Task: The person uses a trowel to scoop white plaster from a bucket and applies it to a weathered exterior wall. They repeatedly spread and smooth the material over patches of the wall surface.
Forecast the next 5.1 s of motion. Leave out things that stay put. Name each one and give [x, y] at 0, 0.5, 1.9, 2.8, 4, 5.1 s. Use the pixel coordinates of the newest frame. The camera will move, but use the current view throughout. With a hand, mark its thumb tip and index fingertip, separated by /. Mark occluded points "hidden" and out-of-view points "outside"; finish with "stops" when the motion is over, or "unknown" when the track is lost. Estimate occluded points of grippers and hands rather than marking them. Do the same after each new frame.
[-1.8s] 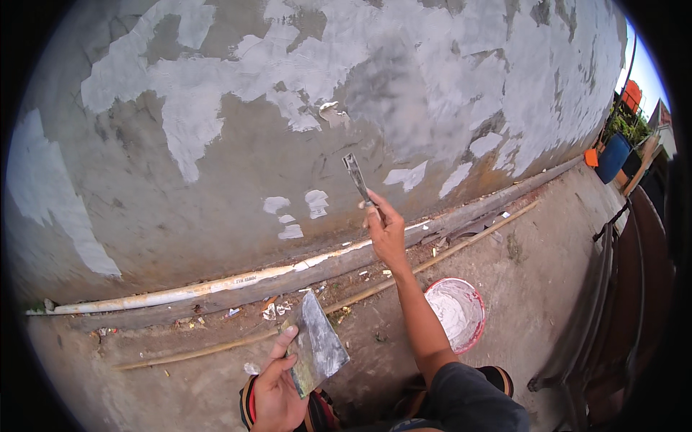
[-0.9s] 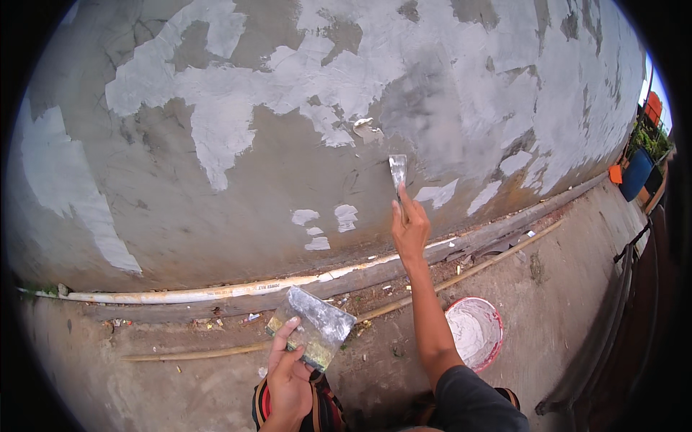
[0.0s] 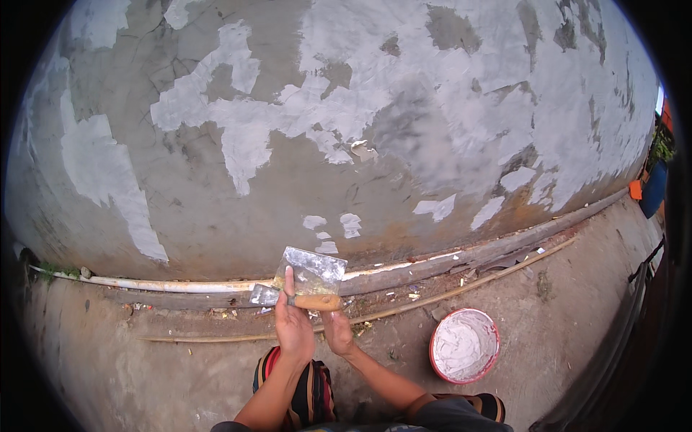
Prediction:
putty knife with wooden handle: [295, 300] [328, 318] [286, 324] [290, 323] [292, 326] [294, 328]
flat rectangular metal scraper: [310, 273] [348, 266] [396, 161] [388, 163] [386, 159] [355, 172]
left hand: [280, 291]/[290, 268] [317, 304]/[338, 287] [275, 310]/[302, 299] [278, 308]/[307, 300] [282, 309]/[310, 301] [283, 313]/[311, 305]
right hand: [336, 306]/[316, 288] [360, 275]/[348, 274] [392, 181]/[399, 154] [383, 177]/[391, 163] [385, 182]/[387, 160] [359, 195]/[349, 171]

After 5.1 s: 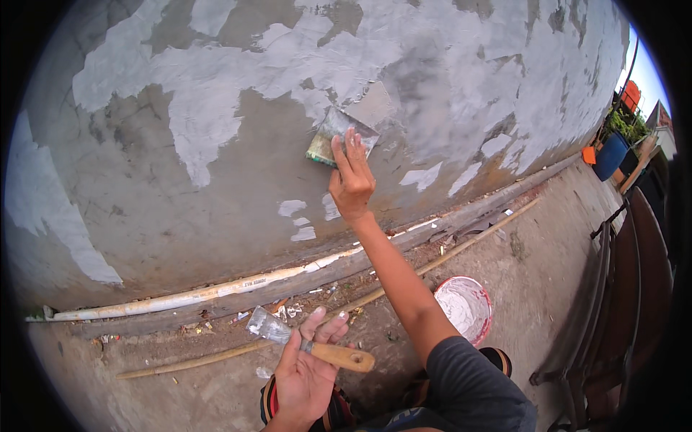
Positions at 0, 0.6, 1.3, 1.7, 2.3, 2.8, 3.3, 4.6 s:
flat rectangular metal scraper: [341, 138] [401, 108] [374, 106] [366, 140] [380, 132] [336, 178] [346, 156] [367, 153]
right hand: [344, 166]/[335, 138] [400, 122]/[405, 107] [377, 136]/[374, 104] [366, 167]/[358, 142] [389, 160]/[378, 134] [358, 185]/[338, 167] [365, 172]/[346, 149] [375, 179]/[367, 152]

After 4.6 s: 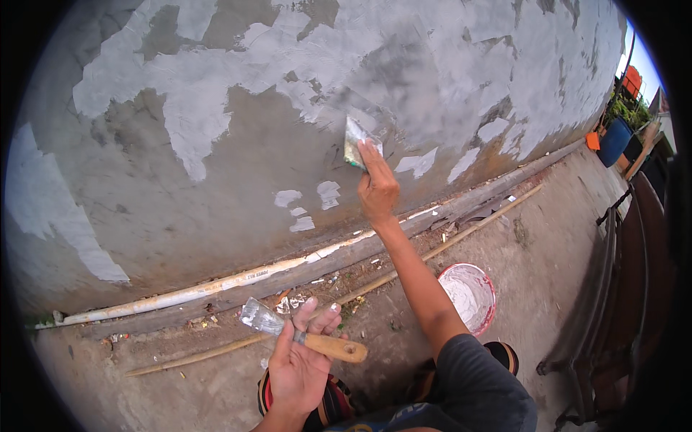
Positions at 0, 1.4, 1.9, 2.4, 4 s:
putty knife with wooden handle: [304, 338] [288, 335] [294, 253] [306, 165] [420, 214]
flat rectangular metal scraper: [361, 145] [323, 180] [298, 255] [368, 188] [345, 229]
left hand: [284, 323]/[310, 300] [267, 320]/[292, 302] [331, 279]/[301, 263] [361, 212]/[344, 217] [347, 242]/[333, 232]
right hand: [370, 170]/[360, 144] [323, 196]/[321, 176] [319, 256]/[309, 255] [370, 248]/[354, 236] [431, 222]/[429, 209]

